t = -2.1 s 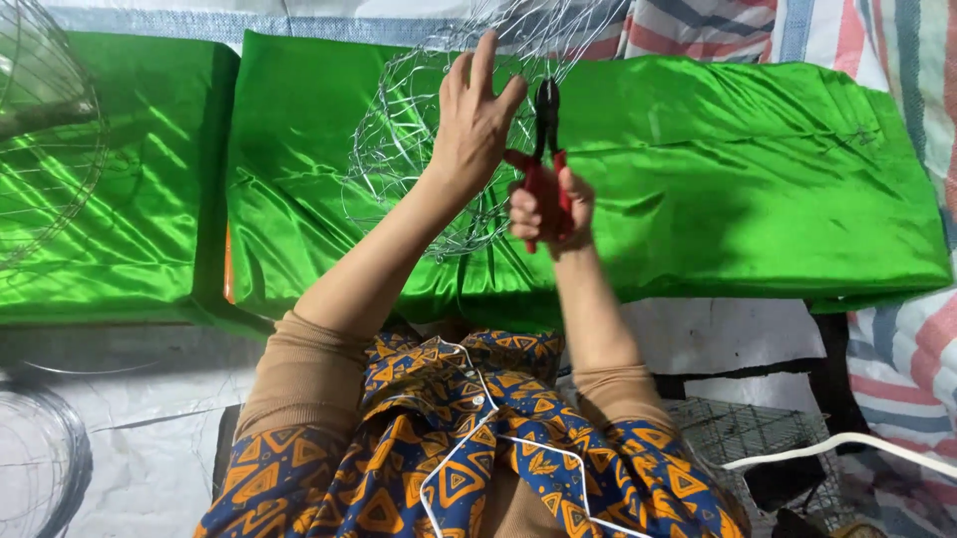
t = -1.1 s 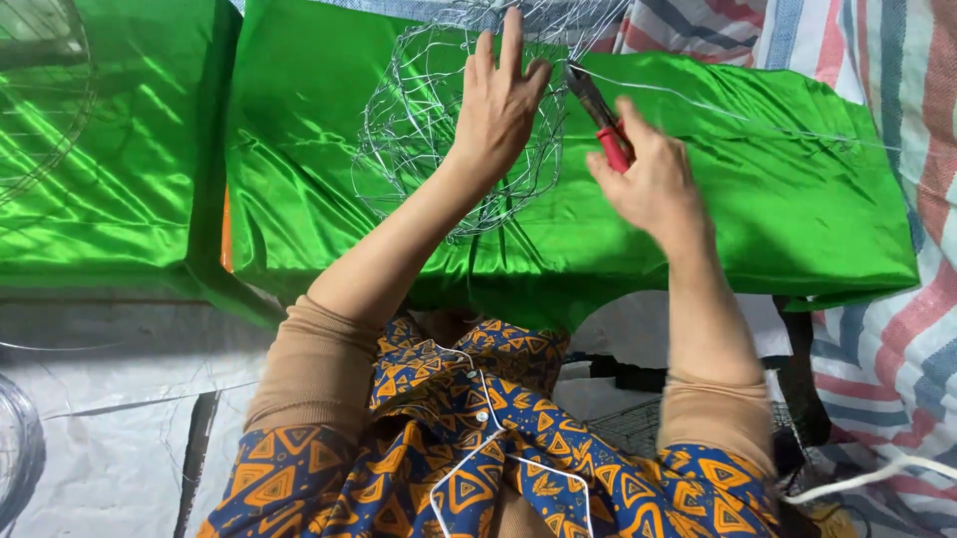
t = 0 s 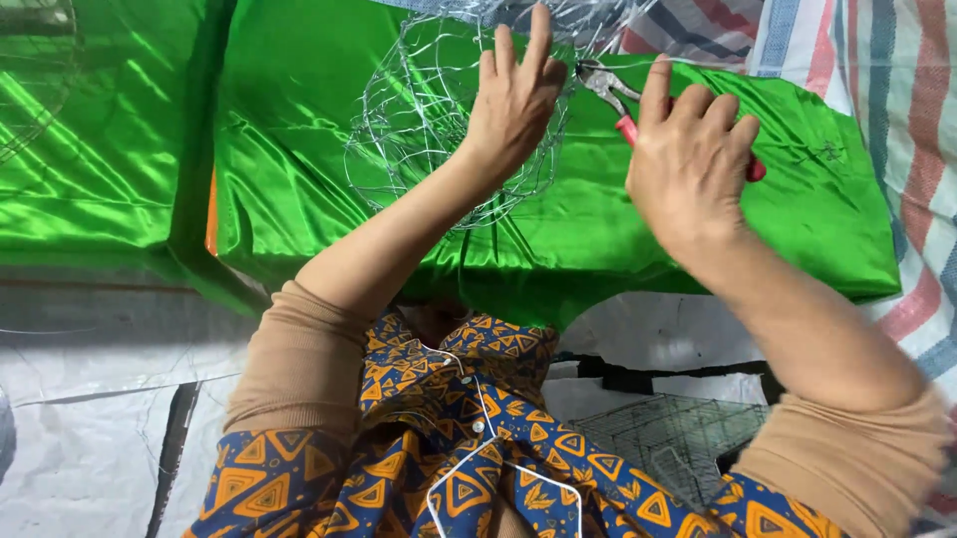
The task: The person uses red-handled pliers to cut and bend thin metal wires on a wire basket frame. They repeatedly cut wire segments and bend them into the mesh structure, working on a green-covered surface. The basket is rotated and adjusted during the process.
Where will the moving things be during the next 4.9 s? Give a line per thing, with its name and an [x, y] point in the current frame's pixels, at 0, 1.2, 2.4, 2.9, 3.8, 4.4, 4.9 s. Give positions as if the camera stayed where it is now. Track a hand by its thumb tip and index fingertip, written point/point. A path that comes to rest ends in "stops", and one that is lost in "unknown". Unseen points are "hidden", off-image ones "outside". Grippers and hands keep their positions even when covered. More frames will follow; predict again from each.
red-handled pliers: [646, 114] [650, 113] [646, 118] [583, 156] [610, 134] [620, 131] [717, 109]
left hand: [543, 68]/[535, 73] [547, 68]/[542, 68] [539, 80]/[544, 69] [537, 93]/[550, 74] [533, 84]/[546, 68] [522, 89]/[539, 76] [564, 101]/[568, 96]
right hand: [639, 135]/[668, 61] [663, 112]/[675, 54] [642, 150]/[669, 67] [594, 182]/[543, 148] [594, 163]/[600, 143] [615, 151]/[623, 98] [712, 102]/[734, 91]

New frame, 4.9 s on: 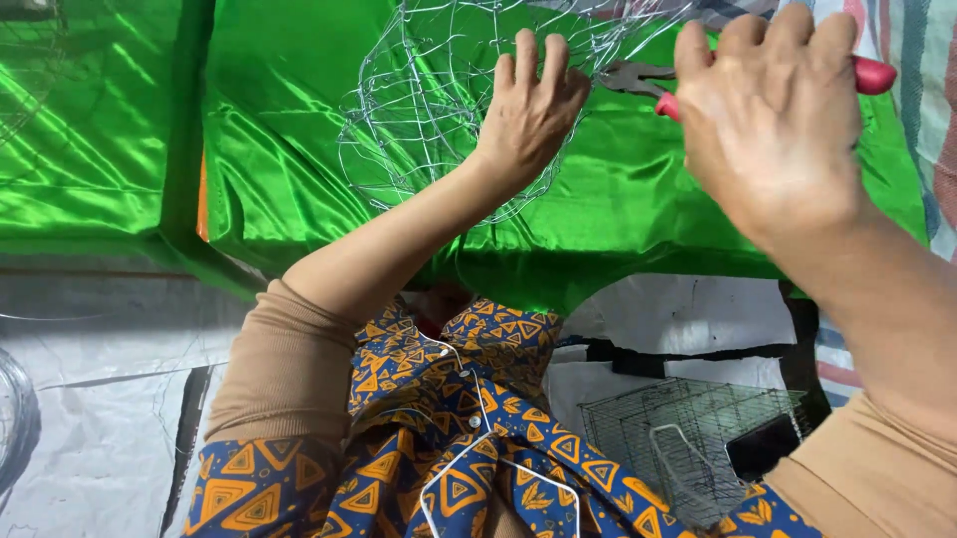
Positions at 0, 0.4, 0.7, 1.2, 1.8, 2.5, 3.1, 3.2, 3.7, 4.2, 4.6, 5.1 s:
red-handled pliers: [718, 87] [692, 104] [614, 147] [581, 140] [645, 80] [606, 124] [629, 133] [631, 128] [638, 116] [640, 117] [647, 115] [670, 103]
left hand: [555, 78]/[559, 73] [557, 75]/[559, 71] [556, 79]/[558, 72] [532, 84]/[542, 54] [539, 35]/[539, 31] [522, 61]/[542, 46] [523, 62]/[546, 45] [525, 62]/[545, 47] [525, 63]/[547, 45] [522, 64]/[545, 46] [523, 64]/[545, 46] [538, 60]/[551, 49]
right hand: [713, 79]/[737, 66] [725, 139]/[702, 88] [613, 187]/[590, 146] [576, 176]/[550, 126] [645, 106]/[668, 36] [598, 166]/[572, 112] [631, 160]/[597, 136] [633, 157]/[603, 138] [637, 148]/[618, 134] [639, 148]/[620, 137] [636, 148]/[638, 151] [676, 127]/[699, 68]

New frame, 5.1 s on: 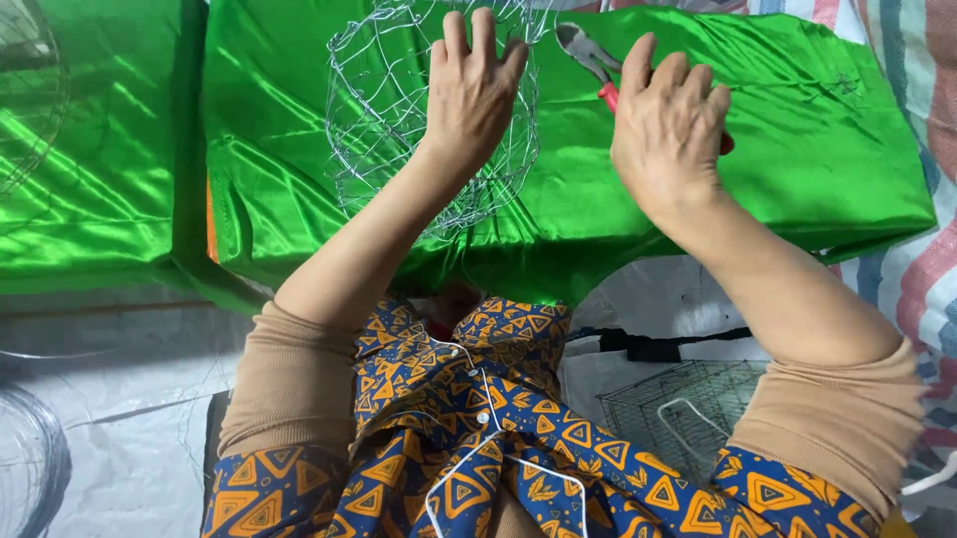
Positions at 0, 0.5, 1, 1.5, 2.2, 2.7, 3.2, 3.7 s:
red-handled pliers: [631, 85] [612, 128] [592, 121] [588, 118] [597, 111] [597, 110] [594, 106] [579, 77]
left hand: [495, 58]/[506, 46] [478, 62]/[492, 50] [462, 76]/[481, 63] [466, 78]/[482, 65] [462, 78]/[480, 67] [465, 78]/[482, 67] [467, 73]/[482, 65] [481, 55]/[482, 46]
right hand: [641, 108]/[654, 47] [620, 158]/[579, 129] [605, 156]/[567, 134] [597, 150]/[570, 142] [599, 144]/[582, 132] [602, 144]/[580, 127] [592, 143]/[580, 114] [585, 91]/[601, 36]

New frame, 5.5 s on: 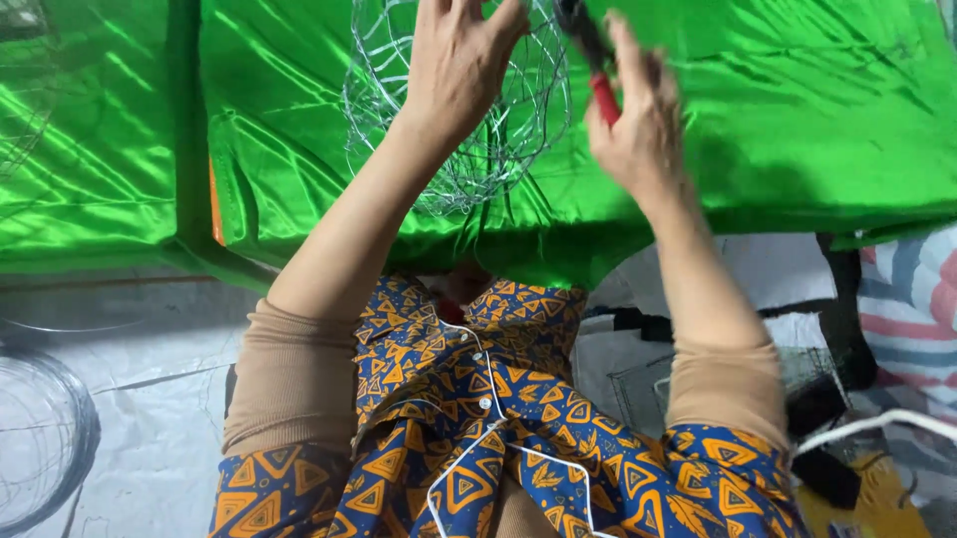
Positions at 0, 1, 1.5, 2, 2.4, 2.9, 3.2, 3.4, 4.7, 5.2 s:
red-handled pliers: [603, 75] [597, 104] [597, 104] [596, 96] [577, 122] [548, 136] [646, 55] [677, 62] [586, 102] [606, 91]
right hand: [595, 86]/[605, 15] [587, 145]/[572, 88] [578, 138]/[579, 128] [574, 117]/[585, 85] [574, 149]/[551, 140] [553, 170]/[517, 149] [654, 80]/[685, 1] [671, 98]/[688, 35] [580, 140]/[558, 85] [595, 120]/[596, 98]

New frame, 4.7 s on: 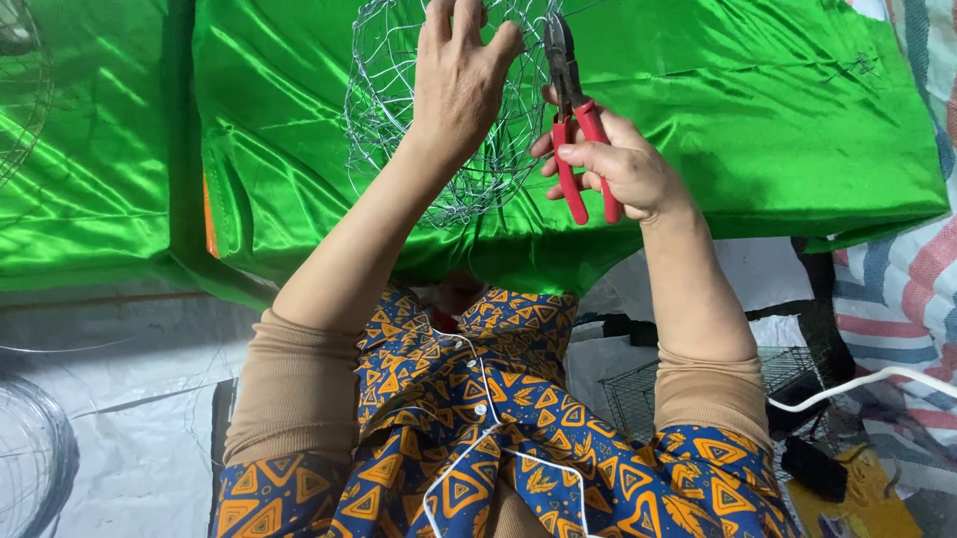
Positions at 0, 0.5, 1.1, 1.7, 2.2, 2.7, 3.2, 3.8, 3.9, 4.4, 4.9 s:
red-handled pliers: [573, 115] [592, 105] [602, 75] [575, 109] [666, 55] [595, 111] [625, 74] [633, 87] [613, 107] [605, 99] [650, 58]
left hand: [510, 39]/[506, 38] [493, 52]/[508, 40] [502, 27]/outside [506, 48]/[504, 44] [511, 43]/[525, 30] [499, 53]/[521, 41] [506, 48]/[515, 34] [514, 51]/[525, 40] [516, 56]/[527, 41] [507, 57]/[518, 43] [529, 44]/[523, 41]
right hand: [568, 150]/[547, 98] [582, 132]/[582, 111] [605, 107]/[612, 88] [568, 147]/[566, 127] [688, 74]/[692, 30] [599, 153]/[558, 116] [640, 98]/[636, 29] [628, 132]/[611, 81] [609, 148]/[587, 114] [593, 139]/[610, 137] [681, 51]/[698, 29]

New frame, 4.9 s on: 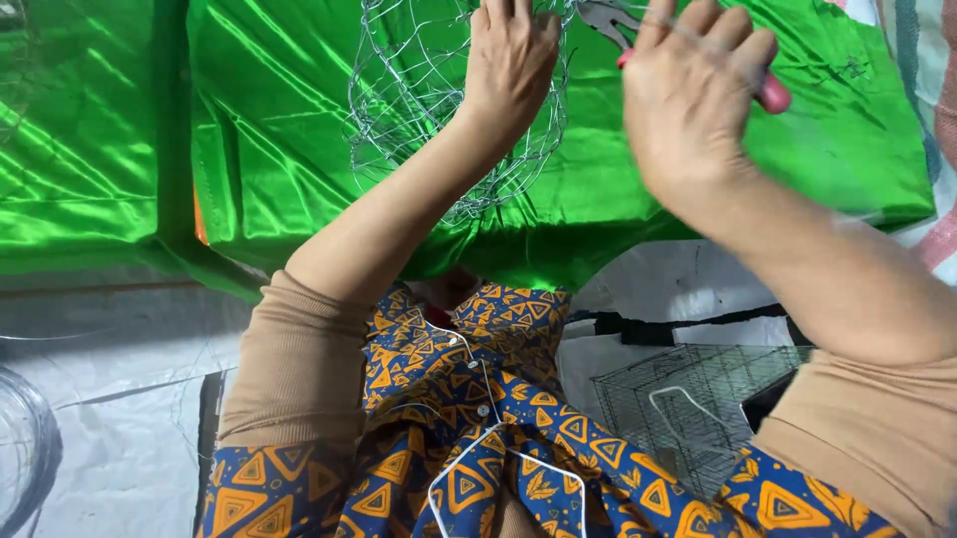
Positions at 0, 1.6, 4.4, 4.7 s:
red-handled pliers: [658, 48] [631, 65] [696, 146] [701, 140]
small wire basket frame: [458, 93] [464, 86] hidden [383, 65]
left hand: [534, 31]/[528, 28] [504, 24]/outside unknown
right hand: [689, 42]/[707, 20] [621, 99]/[645, 102] [679, 159]/[694, 160] [694, 131]/[733, 119]

